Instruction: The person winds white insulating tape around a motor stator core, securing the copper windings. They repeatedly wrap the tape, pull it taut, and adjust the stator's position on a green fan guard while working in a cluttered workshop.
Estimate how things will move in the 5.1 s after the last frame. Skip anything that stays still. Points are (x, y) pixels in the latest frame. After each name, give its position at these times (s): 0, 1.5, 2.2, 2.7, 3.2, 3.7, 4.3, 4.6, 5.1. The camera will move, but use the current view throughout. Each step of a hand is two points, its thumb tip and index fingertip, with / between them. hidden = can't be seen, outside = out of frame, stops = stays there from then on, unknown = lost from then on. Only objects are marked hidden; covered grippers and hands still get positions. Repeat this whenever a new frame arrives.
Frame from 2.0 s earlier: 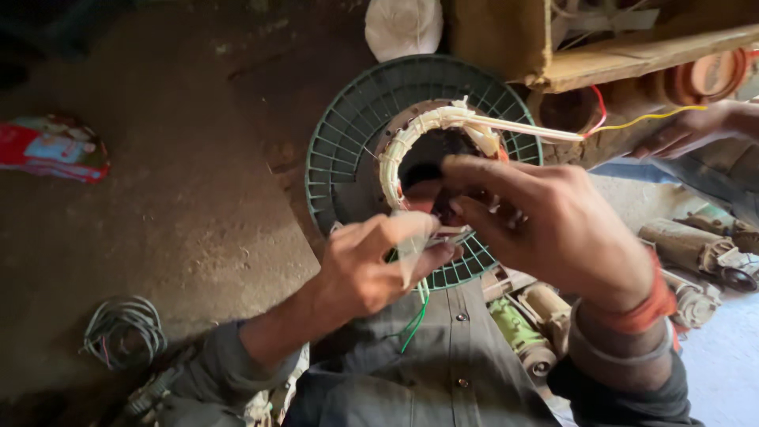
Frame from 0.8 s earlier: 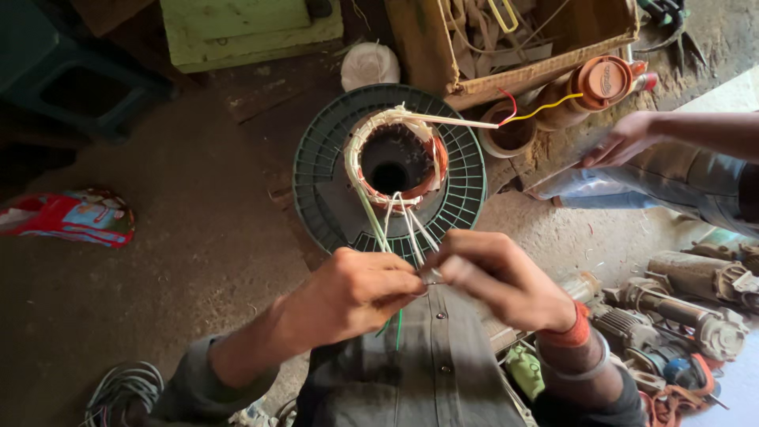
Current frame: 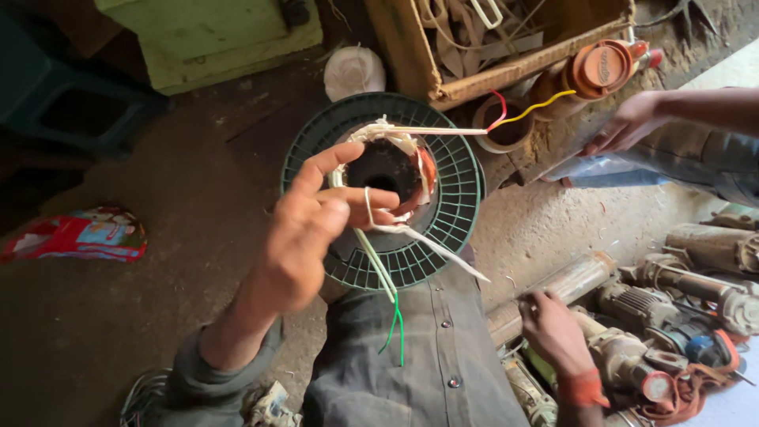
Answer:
motor stator with copper windings: (383, 174) (384, 177) (376, 182) (384, 183) (362, 182) (369, 179) stops
white insulating tape: (427, 243) hidden (411, 239) (401, 231) (435, 275) (541, 301) (488, 318) (490, 312) (373, 325)
left hand: (337, 200)/(356, 150) (387, 233)/(388, 215) (386, 234)/(379, 222) (390, 238)/(383, 227) (349, 241)/(361, 220) (471, 375)/(460, 321) (434, 381)/(426, 367) (402, 358)/(380, 346) (256, 352)/(289, 294)
right hand: (525, 294)/(530, 288) (396, 215)/(405, 198) (414, 258)/(428, 237) (405, 235)/(437, 253) (521, 312)/(518, 318) (628, 259)/(641, 253) (546, 260)/(547, 245) (592, 278)/(595, 264) (581, 374)/(576, 347)

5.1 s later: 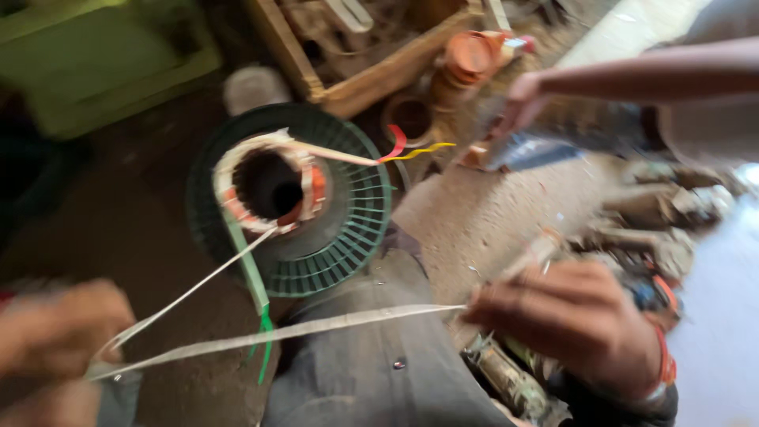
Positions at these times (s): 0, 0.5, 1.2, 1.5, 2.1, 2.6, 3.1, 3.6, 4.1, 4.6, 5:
motor stator with copper windings: (270, 184) (270, 184) (270, 184) (270, 184) (295, 207) (309, 207) (324, 223) (324, 224) (296, 200) (259, 182) (240, 190)
white insulating tape: (273, 336) (179, 287) (180, 280) (188, 281) (320, 305) (332, 305) (353, 316) (353, 314) (237, 267) (273, 226) (267, 233)
thin copper wire needle: hidden hidden hidden hidden (338, 241) (335, 244) (346, 255) (352, 259) hidden hidden hidden
left hand: (146, 397)/(181, 324) (294, 329)/(344, 281) (276, 346)/(273, 346) (317, 346)/(290, 301) (296, 267)/(297, 254) (305, 273)/(303, 264) (316, 284)/(304, 288) (322, 286)/(296, 288) (317, 272)/(311, 274) (281, 253)/(287, 236) (255, 263)/(255, 267)
right hand: (494, 330)/(480, 306) (345, 316)/(334, 303) (395, 226)/(406, 221) (361, 251)/(350, 250) (355, 262)/(368, 258) (348, 265)/(352, 254) (358, 282)/(360, 263) (362, 289)/(367, 274) (326, 242)/(315, 232) (276, 200)/(257, 180) (330, 282)/(310, 276)

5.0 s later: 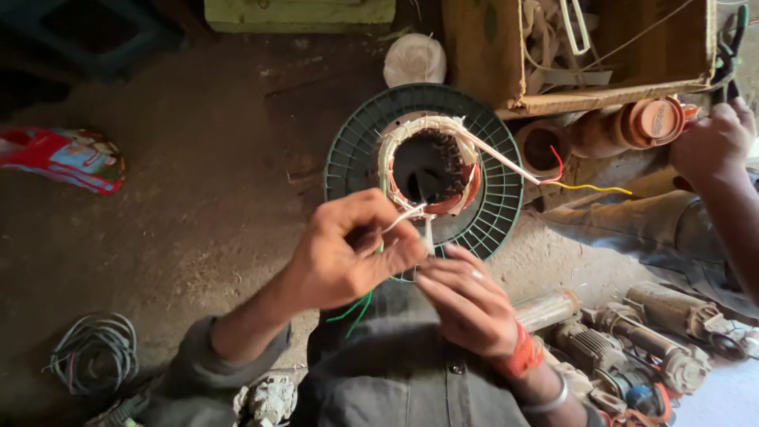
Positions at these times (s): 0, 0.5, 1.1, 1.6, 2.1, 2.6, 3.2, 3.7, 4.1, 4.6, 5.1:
white insulating tape: (415, 218) (467, 258) (441, 249) (455, 253) (504, 259) (437, 224) (462, 216) (460, 238) (445, 215) (444, 221) (457, 209)
left hand: (411, 247)/(404, 248) (470, 315)/(477, 302) (463, 319)/(482, 324) (383, 233)/(422, 189) (360, 209)/(412, 194) (437, 230)/(431, 200) (431, 224)/(433, 209) (434, 224)/(428, 209) (434, 222)/(428, 210) (436, 227)/(429, 214) (429, 233)/(432, 213)
right hand: (439, 287)/(431, 275) (597, 288)/(585, 281) (485, 325)/(461, 298) (510, 318)/(528, 297) (590, 302)/(599, 326) (433, 246)/(452, 229) (501, 195)/(510, 221) (503, 281)/(541, 299) (448, 215)/(465, 225) (458, 228)/(476, 236) (450, 227)/(451, 203)

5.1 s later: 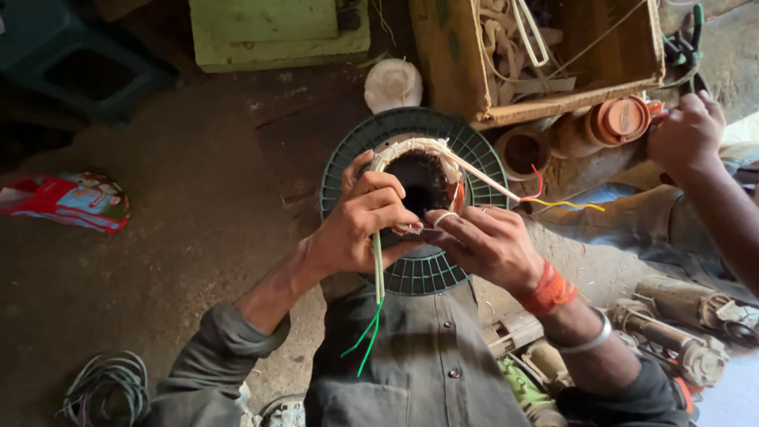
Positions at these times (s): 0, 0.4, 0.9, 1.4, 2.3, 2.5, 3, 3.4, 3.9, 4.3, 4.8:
motor stator with copper windings: (414, 186) (401, 177) (411, 178) stops
white insulating tape: (439, 221) (459, 247) (501, 343) (359, 245) (319, 240) (323, 232) (414, 218) (338, 238) (335, 238) (333, 247) (330, 261)
thin copper wire needle: hidden hidden hidden hidden (414, 277) (434, 238) (348, 165) (394, 183) (424, 200) (425, 205) hidden
left hand: (415, 246)/(415, 226) (350, 207)/(384, 188) (456, 357)/(441, 341) (435, 323)/(438, 303) (374, 304)/(359, 316) (403, 271)/(390, 267) (404, 231)/(395, 209) (440, 238)/(439, 212) (427, 244)/(440, 217) (420, 241)/(439, 223) (450, 356)/(411, 343)
right hand: (435, 239)/(431, 215) (535, 337)/(541, 314) (682, 309)/(668, 302) (408, 355)/(391, 342) (616, 267)/(584, 265) (467, 256)/(466, 227) (446, 235)/(436, 215) (451, 238)/(445, 212) (456, 245)/(446, 221) (445, 233)/(448, 220) (460, 296)/(463, 280)

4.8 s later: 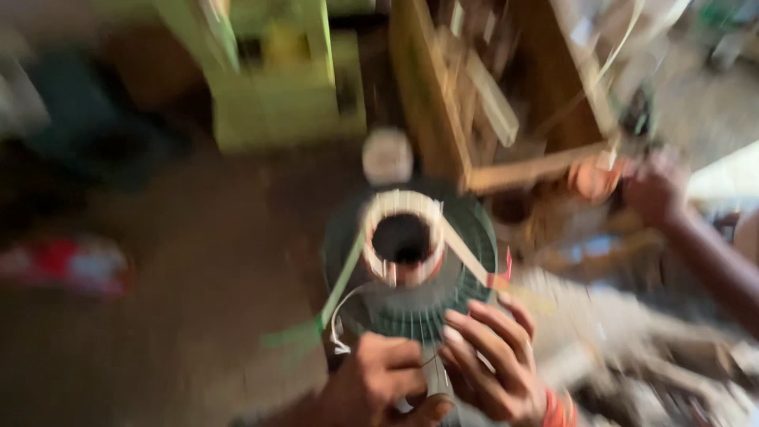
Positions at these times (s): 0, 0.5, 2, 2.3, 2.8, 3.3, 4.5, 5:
motor stator with copper windings: (403, 237) (403, 237) (431, 261) (430, 260) (419, 236) (405, 230) stops
white insulating tape: (337, 318) (365, 298) (444, 343) (427, 319) (417, 277) (389, 285) (429, 308) (442, 313)
thin copper wire needle: hidden hidden hidden hidden (422, 257) hidden (465, 381) hidden
left hand: (448, 404)/(412, 393) (411, 377)/(404, 373) (404, 303)/(414, 298) (404, 305)/(415, 297) (425, 297)/(411, 279) (397, 319)/(393, 316) (444, 379)/(447, 369) (477, 369)/(472, 371)
right hand: (455, 346)/(456, 331) (660, 304)/(647, 294) (470, 304)/(474, 294) (452, 296)/(458, 290) (428, 258)/(422, 249) (424, 325)/(417, 310) (477, 343)/(452, 328) (474, 369)/(477, 350)

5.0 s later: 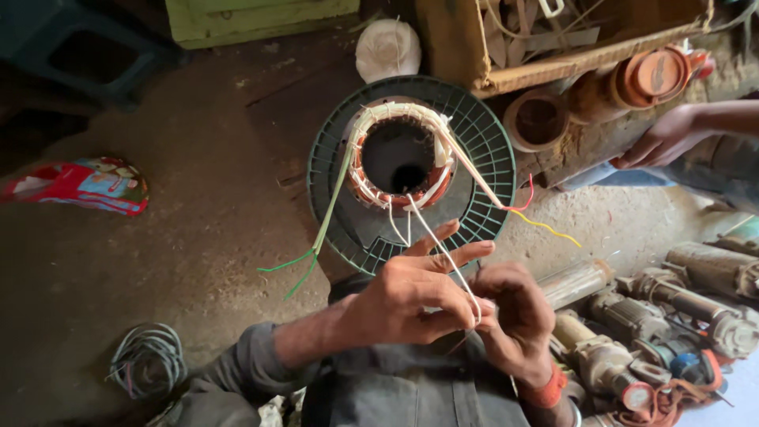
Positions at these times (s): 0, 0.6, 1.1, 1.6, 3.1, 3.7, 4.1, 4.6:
white insulating tape: (441, 251) (453, 244) (439, 225) (442, 220) (430, 214) (420, 193) (436, 219) (566, 227)
left hand: (476, 315)/(469, 319) (365, 231)/(398, 159) (384, 222)/(429, 187) (415, 216)/(403, 192) (401, 220)/(399, 206) (404, 226)/(399, 214) (405, 235)/(396, 214) (418, 243)/(427, 190)
right hand: (474, 312)/(480, 291) (528, 319)/(534, 312) (446, 257)/(472, 243) (456, 257)/(468, 244) (436, 246)/(451, 231) (418, 202)/(423, 205) (446, 226)/(448, 223) (704, 243)/(711, 247)

